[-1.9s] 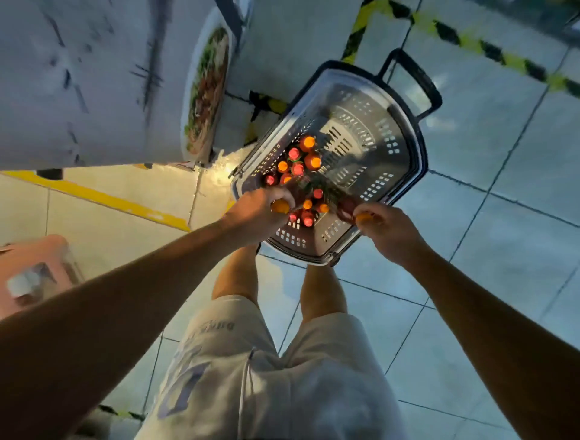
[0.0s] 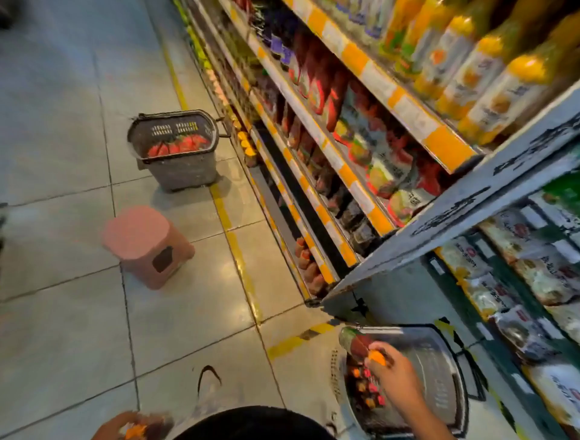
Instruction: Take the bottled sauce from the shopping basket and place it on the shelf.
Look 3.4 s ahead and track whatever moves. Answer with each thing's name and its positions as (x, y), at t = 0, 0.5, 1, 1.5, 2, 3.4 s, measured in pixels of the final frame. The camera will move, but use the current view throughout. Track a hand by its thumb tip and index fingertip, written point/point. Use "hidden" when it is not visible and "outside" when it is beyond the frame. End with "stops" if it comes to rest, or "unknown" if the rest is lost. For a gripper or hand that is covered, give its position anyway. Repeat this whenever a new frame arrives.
orange-capped sauce bottle: hidden (100, 292) (144, 224) (208, 191) (251, 207) (292, 215)
orange-capped sauce bottle: (361, 347) (309, 288) (272, 245) (253, 191) (265, 214) (290, 221)

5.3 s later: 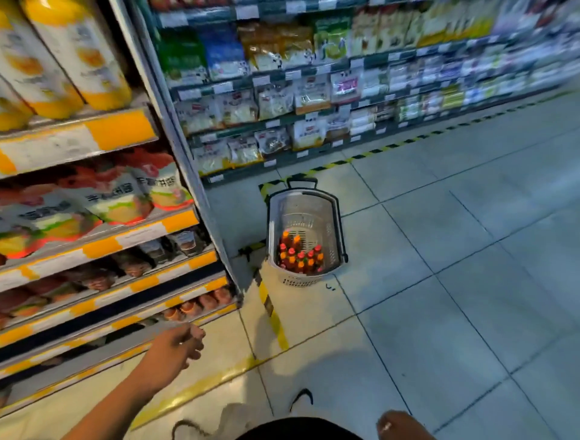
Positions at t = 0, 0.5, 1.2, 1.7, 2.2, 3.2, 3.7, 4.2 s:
orange-capped sauce bottle: (285, 238) (285, 238) (285, 238) (285, 238) (286, 237) (287, 238) (292, 222) (290, 227)
orange-capped sauce bottle: (297, 242) (297, 242) (297, 242) (297, 242) (297, 242) (302, 229) (321, 199) (346, 188)

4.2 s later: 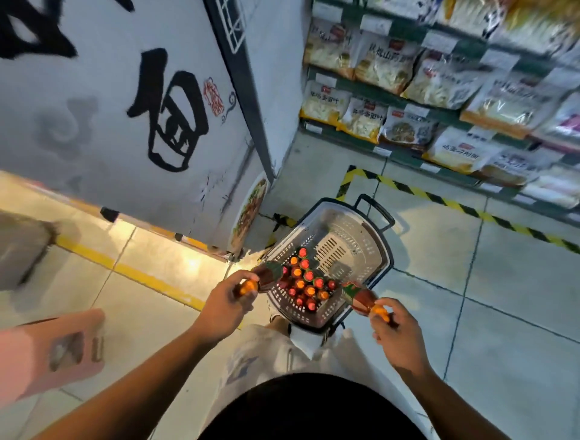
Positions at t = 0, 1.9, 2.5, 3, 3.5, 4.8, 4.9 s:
orange-capped sauce bottle: (262, 279) outside outside (15, 291) (110, 230) (132, 220) (131, 222)
orange-capped sauce bottle: (364, 300) hidden outside (65, 266) (117, 235) (126, 227) (126, 228)
left hand: (257, 288)/(259, 285) outside outside (9, 296)/(9, 292) (101, 236)/(107, 233) (127, 221)/(132, 216) (122, 226)/(127, 221)

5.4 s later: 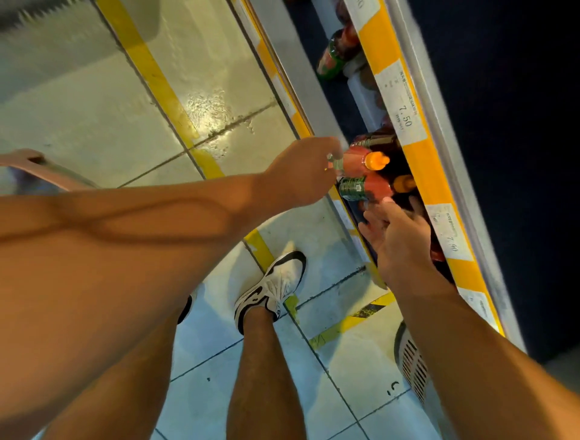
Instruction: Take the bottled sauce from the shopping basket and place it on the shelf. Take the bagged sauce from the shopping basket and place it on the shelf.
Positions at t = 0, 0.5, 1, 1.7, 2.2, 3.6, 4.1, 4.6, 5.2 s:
orange-capped sauce bottle: (356, 162) (373, 161) (354, 154) (373, 162) (361, 161) (361, 161) (361, 161) hidden hidden
gray shopping basket of bottles: (419, 372) (419, 372) (419, 372) (419, 372) (419, 372) (419, 372) (419, 372) (419, 372) (483, 366)
left hand: (327, 166)/(336, 158) (374, 165)/(374, 157) (357, 162)/(365, 149) (372, 167)/(377, 159) (182, 274)/(193, 253) unknown
right hand: (383, 200)/(392, 201) (401, 183)/(374, 189) (389, 200)/(375, 196) (388, 200)/(382, 193) (333, 380)/(331, 357) unknown

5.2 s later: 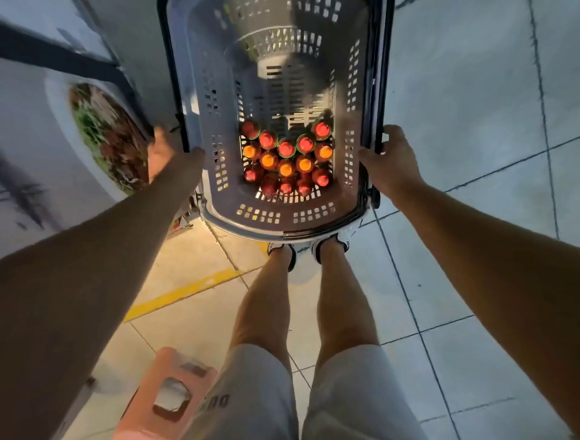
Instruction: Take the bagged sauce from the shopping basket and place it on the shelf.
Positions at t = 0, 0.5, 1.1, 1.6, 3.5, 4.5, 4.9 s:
gray shopping basket of bottles: (281, 113) (282, 122) (287, 117) (340, 134) hidden outside outside
left hand: (200, 151)/(177, 135) (202, 141)/(188, 138) (205, 143)/(193, 143) (162, 191)/(135, 210) unknown
right hand: (357, 145)/(376, 132) (353, 130)/(370, 131) (367, 140)/(379, 144) (495, 196)/(526, 212) unknown

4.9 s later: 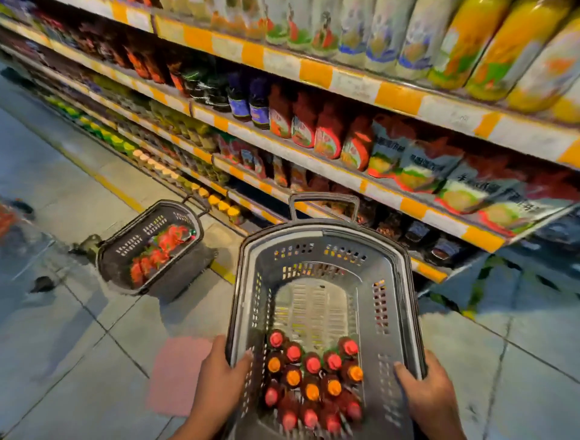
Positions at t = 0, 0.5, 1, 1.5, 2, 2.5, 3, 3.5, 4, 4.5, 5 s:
gray shopping basket of bottles: (322, 331) (357, 373) (371, 427) (388, 393) (378, 388) (369, 387) stops
red-capped sauce bottle with green label: (276, 340) (276, 340) (276, 340) (276, 340) (276, 340) (276, 340) (276, 340) (298, 341) (325, 342) (358, 344) (306, 269)
red-capped sauce bottle with green label: (294, 354) (294, 354) (294, 354) (294, 354) (294, 354) (294, 354) (294, 354) (351, 364) (354, 364) (324, 333) (252, 275)
left hand: (250, 355)/(241, 344) (292, 326)/(290, 314) (353, 349)/(346, 337) (376, 335)/(378, 327) (366, 341)/(367, 333) (366, 341)/(365, 330) (363, 340)/(375, 331) (361, 358)/(363, 358) (364, 359)/(366, 360) (369, 342)/(370, 340) (296, 260)/(299, 260)
right hand: (397, 367)/(405, 362) outside outside outside (374, 439)/outside (372, 438)/outside (370, 433)/outside (355, 366)/(361, 367) (355, 369)/(356, 367) (371, 362)/(372, 364) (326, 295)/(328, 295)

